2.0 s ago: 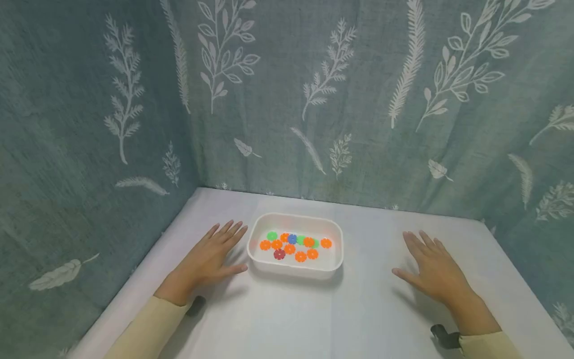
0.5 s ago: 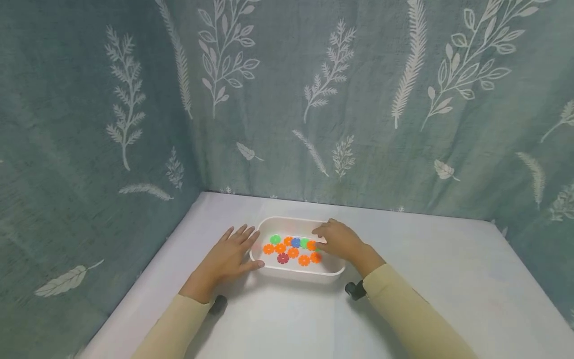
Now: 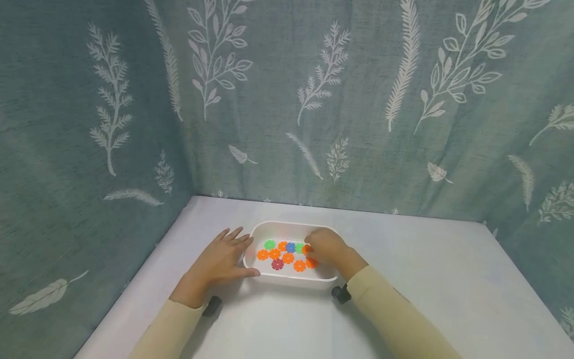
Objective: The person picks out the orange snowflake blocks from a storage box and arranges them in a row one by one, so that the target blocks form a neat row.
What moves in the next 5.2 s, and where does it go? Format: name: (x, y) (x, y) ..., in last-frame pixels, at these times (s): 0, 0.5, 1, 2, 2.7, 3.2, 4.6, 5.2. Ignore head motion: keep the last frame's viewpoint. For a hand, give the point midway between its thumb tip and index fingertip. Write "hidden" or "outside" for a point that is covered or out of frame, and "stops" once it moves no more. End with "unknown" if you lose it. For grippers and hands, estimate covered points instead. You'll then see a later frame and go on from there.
orange snowflake block: (307, 249) (306, 249) (314, 243) (355, 243) (359, 249) stops
right hand: (300, 250) (302, 252) (306, 246) (345, 244) (351, 249) (351, 251) (300, 251) (306, 263)

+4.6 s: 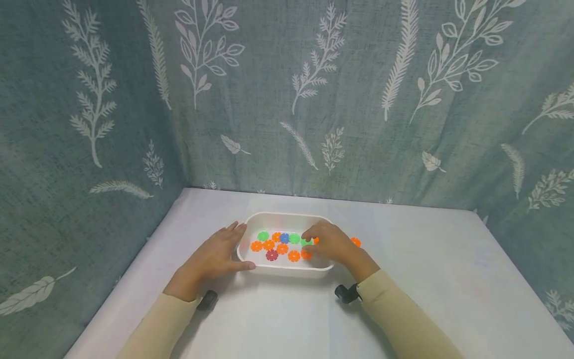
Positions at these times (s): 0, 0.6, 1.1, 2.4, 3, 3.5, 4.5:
orange snowflake block: (306, 254) (305, 254) (305, 254) (310, 232) (334, 229) (348, 231) (368, 238)
right hand: (296, 243) (301, 255) (301, 254) (301, 232) (324, 227) (339, 230) (359, 237)

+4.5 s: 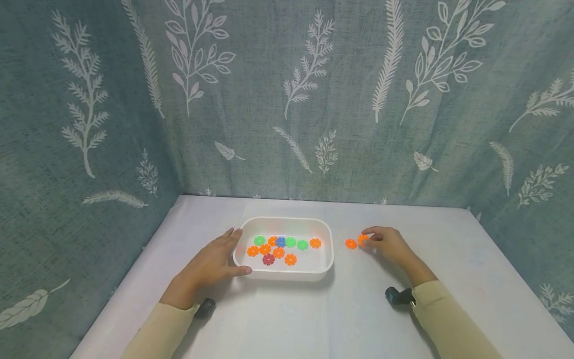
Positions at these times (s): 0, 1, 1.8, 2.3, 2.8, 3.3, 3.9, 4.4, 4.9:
right hand: (355, 238) (357, 240) (357, 242) (357, 243) (355, 239) (333, 229) (311, 227) (296, 226) (282, 236)

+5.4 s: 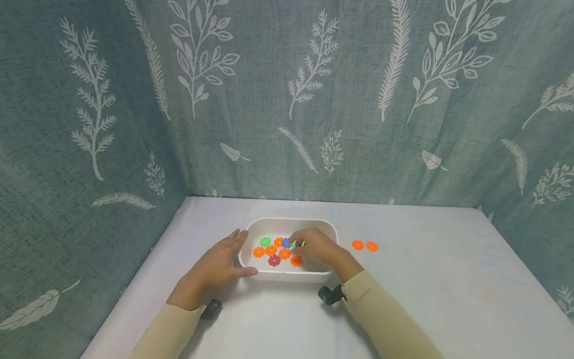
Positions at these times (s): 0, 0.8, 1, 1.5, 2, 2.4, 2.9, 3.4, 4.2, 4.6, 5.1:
orange snowflake block: (296, 260) (296, 260) (296, 260) (297, 260) (297, 254) (295, 245) (296, 235) (309, 229) (330, 232) (339, 233) (350, 232)
right hand: (284, 248) (287, 262) (289, 262) (289, 261) (286, 258) (283, 248) (286, 236) (298, 230) (320, 231) (328, 233) (339, 231)

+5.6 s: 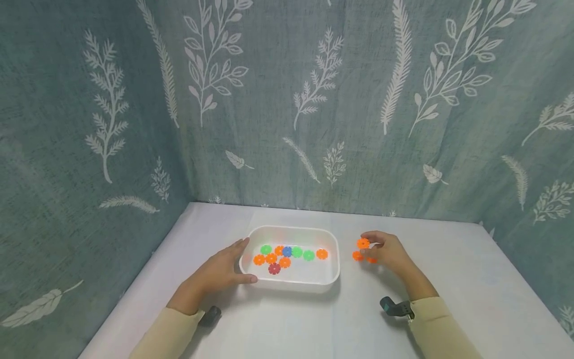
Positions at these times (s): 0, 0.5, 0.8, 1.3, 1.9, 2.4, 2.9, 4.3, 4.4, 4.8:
orange snowflake block: (363, 243) (375, 248) (382, 250) (385, 253) (387, 257) (386, 257) (387, 257) hidden hidden hidden
right hand: (352, 242) (365, 246) (370, 250) (374, 253) (376, 257) (376, 259) (375, 257) (348, 239) (343, 237) (328, 232)

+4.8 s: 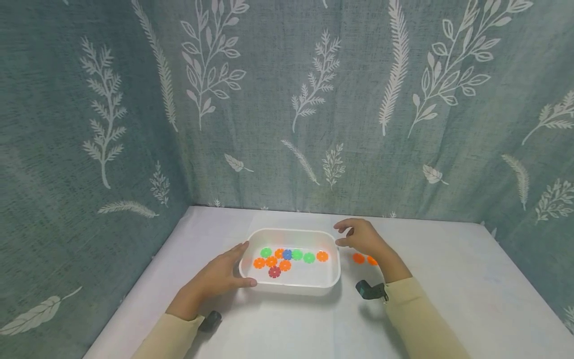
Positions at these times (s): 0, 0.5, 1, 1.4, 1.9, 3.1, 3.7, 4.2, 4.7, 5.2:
orange snowflake block: (322, 256) (322, 256) (317, 262) (314, 267) (309, 273) (299, 270) (298, 268) (295, 260) (295, 252) (308, 247)
right hand: (328, 234) (308, 237) (296, 246) (295, 250) (284, 258) (288, 265) (291, 270) (288, 262) (287, 253) (300, 249)

